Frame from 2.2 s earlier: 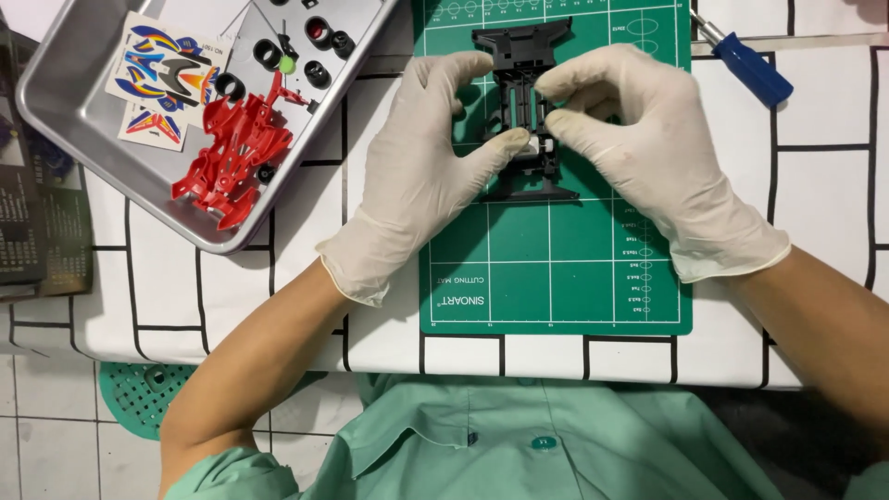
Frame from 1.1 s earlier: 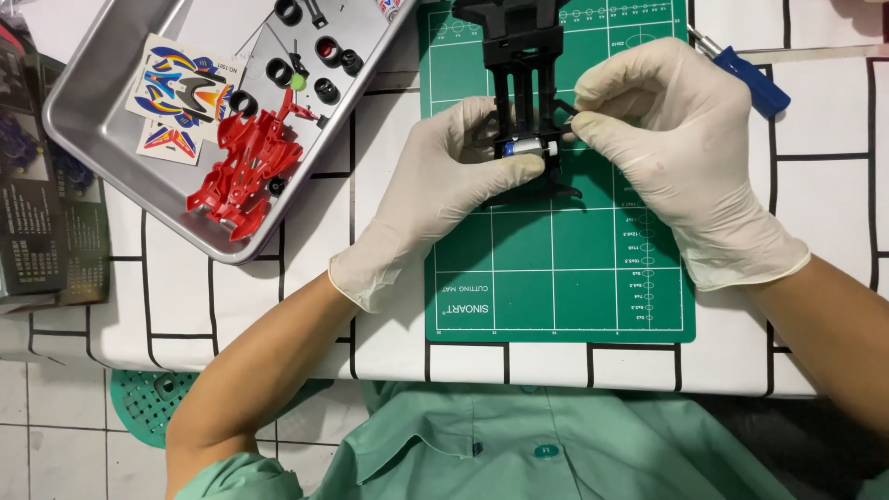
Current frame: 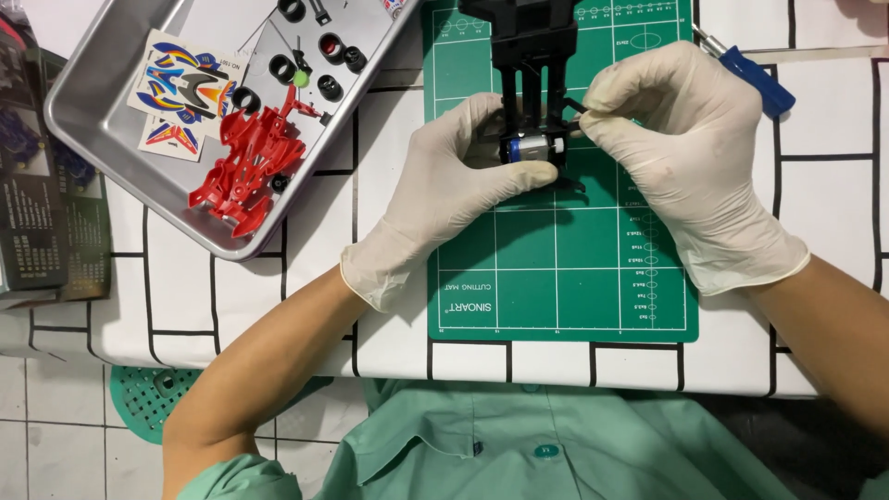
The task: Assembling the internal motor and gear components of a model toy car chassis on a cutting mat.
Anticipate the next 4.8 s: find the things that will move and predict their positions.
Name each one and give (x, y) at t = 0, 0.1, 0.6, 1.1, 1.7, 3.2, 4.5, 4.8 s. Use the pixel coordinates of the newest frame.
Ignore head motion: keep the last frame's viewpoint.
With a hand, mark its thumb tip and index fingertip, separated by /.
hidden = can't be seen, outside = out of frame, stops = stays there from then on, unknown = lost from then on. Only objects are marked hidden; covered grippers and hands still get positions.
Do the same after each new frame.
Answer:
black toy car chassis with motor: (535, 89) (531, 92) (525, 98) (529, 90) (532, 90) (528, 95) (538, 109) (538, 114)
left hand: (553, 169)/(542, 118) (555, 172)/(539, 129) (548, 170)/(534, 143) (540, 155)/(533, 132) (531, 139)/(535, 124) (542, 152)/(539, 125) (496, 135)/(505, 92) (491, 131)/(502, 88)
right hand: (578, 114)/(603, 98) (576, 113)/(602, 100) (572, 124)/(593, 123) (573, 119)/(598, 108) (572, 124)/(593, 117) (572, 123)/(591, 106) (575, 130)/(574, 102) (578, 127)/(575, 101)

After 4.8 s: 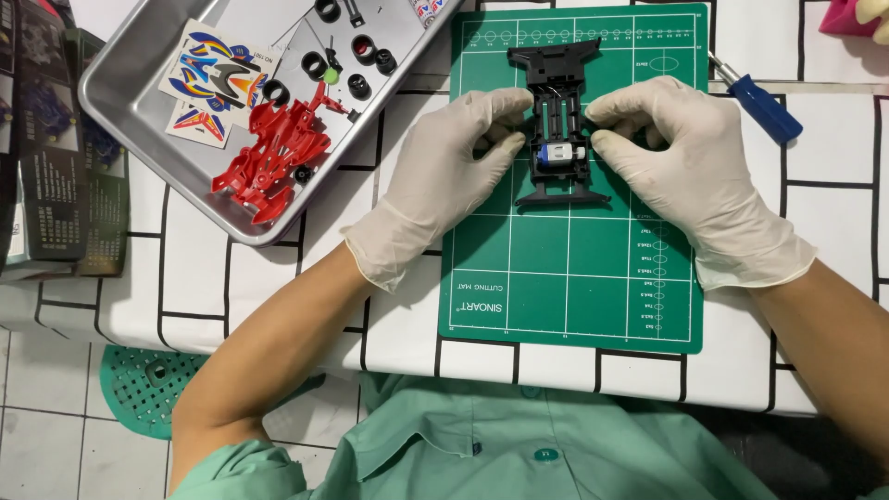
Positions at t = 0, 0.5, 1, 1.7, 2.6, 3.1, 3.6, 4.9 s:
thin metal axle: (286, 49) hidden hidden hidden (593, 148) (622, 139) (654, 107) (601, 169)
black plastic wheel hub: (358, 86) (358, 86) (358, 86) (358, 86) (358, 86) (358, 86) (358, 86) (563, 165)
left hand: (512, 136)/(527, 96) (315, 46)/(321, 24) (319, 76)/(322, 63) (299, 49)/(290, 34) (531, 141)/(546, 153) (453, 60)/(446, 33) (368, 91)/(363, 65) (556, 188)/(564, 142)
right hand: (596, 138)/(594, 114) (615, 110)/(606, 92) (612, 112)/(603, 95) (611, 112)/(605, 94) (584, 167)/(595, 127) (633, 114)/(630, 113) (626, 110)/(627, 108) (597, 182)/(589, 174)

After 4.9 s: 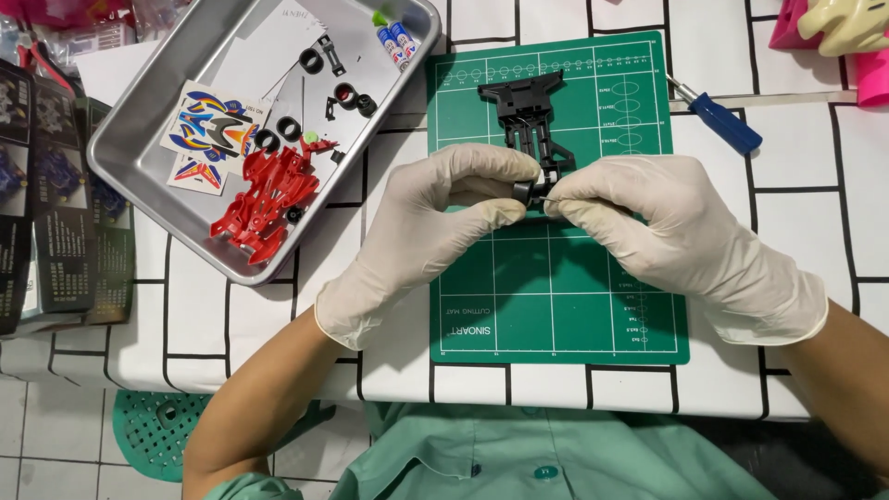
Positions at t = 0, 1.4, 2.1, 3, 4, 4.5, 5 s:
black plastic wheel hub: (525, 193) (532, 218) (530, 216) (528, 219) stops
left hand: (523, 214)/(526, 171) (527, 210)/(535, 189) (526, 220)/(532, 186) (526, 214)/(533, 190) (531, 227)/(530, 192) stops
right hand: (563, 205)/(554, 198) (563, 215)/(550, 236) (558, 220)/(553, 212) (560, 221)/(550, 211) (555, 219)/(548, 213) (580, 210)/(554, 211) (553, 218)/(547, 215)

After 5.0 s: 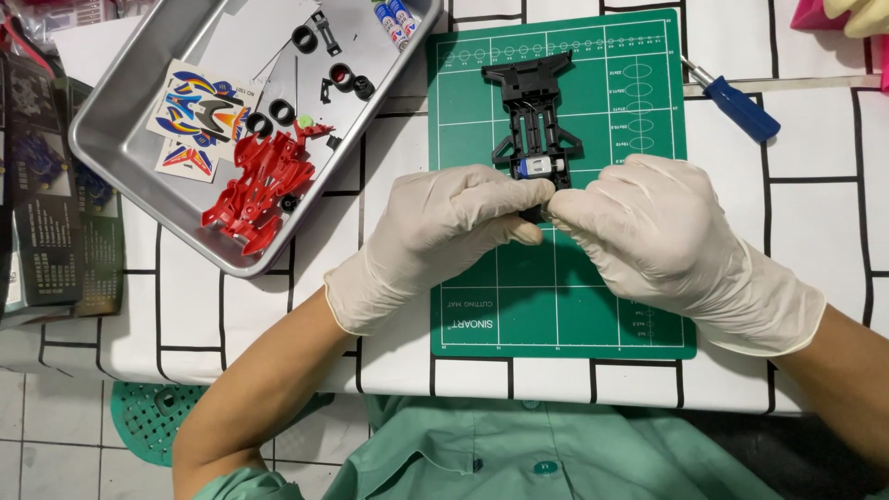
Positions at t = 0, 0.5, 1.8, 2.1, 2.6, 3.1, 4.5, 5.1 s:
black plastic wheel hub: (532, 214) (532, 219) (536, 214) (536, 214) (536, 202) (535, 210) (536, 212) (543, 194)
left hand: (541, 221)/(540, 183) (539, 221)/(542, 190) (533, 214)/(541, 187) (525, 213)/(535, 188) (529, 197)/(540, 167) (525, 218)/(538, 180) (543, 237)/(535, 191) (529, 183)/(545, 160)
right hand: (562, 209)/(556, 205) (552, 219)/(547, 202) (557, 224)/(545, 246) (555, 231)/(546, 228) (557, 212)/(548, 218) (552, 224)/(550, 222) (552, 215)/(550, 216) (556, 196)/(562, 193)

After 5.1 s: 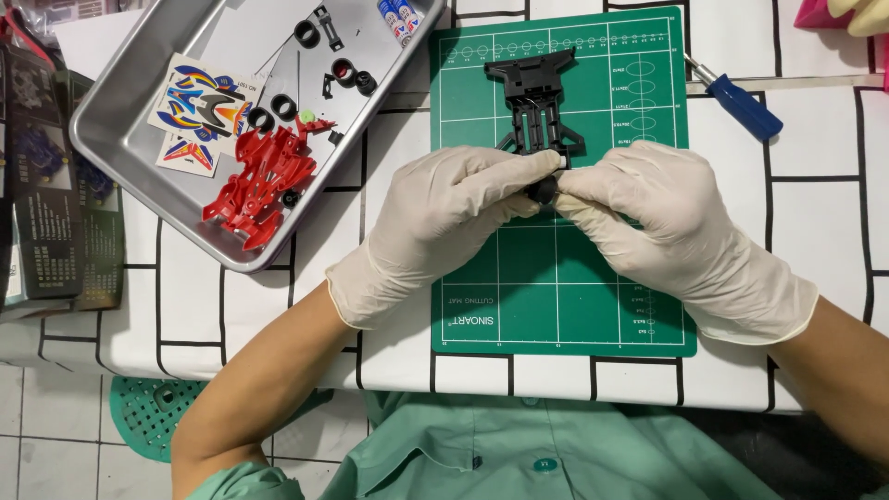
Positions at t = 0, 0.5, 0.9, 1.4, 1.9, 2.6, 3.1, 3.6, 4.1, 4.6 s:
black plastic wheel hub: (543, 190) (542, 200) (541, 191) (551, 173) (553, 173) (561, 188) (559, 204) (558, 206) stops
black rubber tire: (283, 107) (283, 107) (283, 107) (283, 107) (273, 98) (515, 179) (524, 197) (530, 200) stops
left hand: (529, 180)/(545, 157) (534, 198)/(547, 172) (537, 205)/(532, 152) (282, 99)/(285, 78) (278, 102)/(291, 92) (527, 212)/(533, 165) (539, 239)/(535, 178) (540, 242)/(541, 182) (541, 247)/(537, 193) (539, 245)/(537, 191)
right hand: (556, 192)/(562, 190) (551, 197)/(558, 196) (557, 181)/(561, 183) (562, 175)/(566, 168) (565, 172)/(573, 174) (577, 181)/(578, 182) (572, 198)/(574, 198) (570, 198)/(569, 203) stops

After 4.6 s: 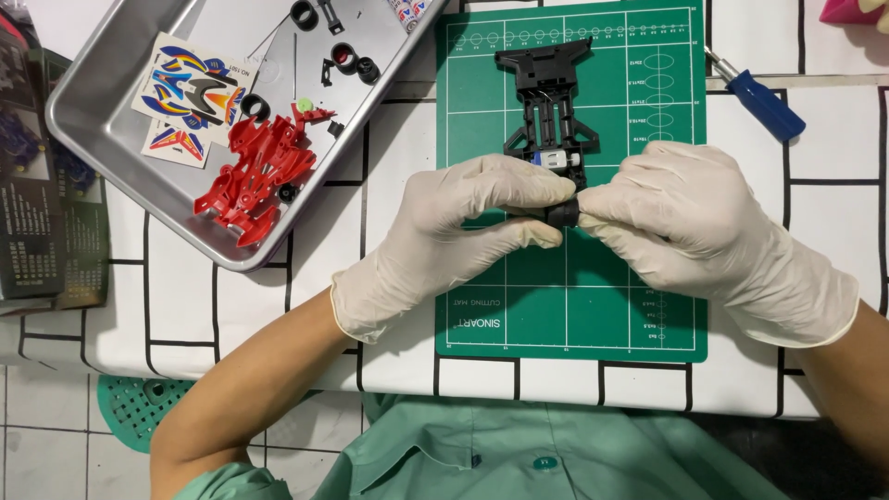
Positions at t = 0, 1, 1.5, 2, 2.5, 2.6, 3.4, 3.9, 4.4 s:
left hand: (555, 250)/(556, 194) (557, 249)/(554, 197) (558, 248)/(556, 199) (559, 249)/(554, 199) (557, 241)/(557, 181) stops

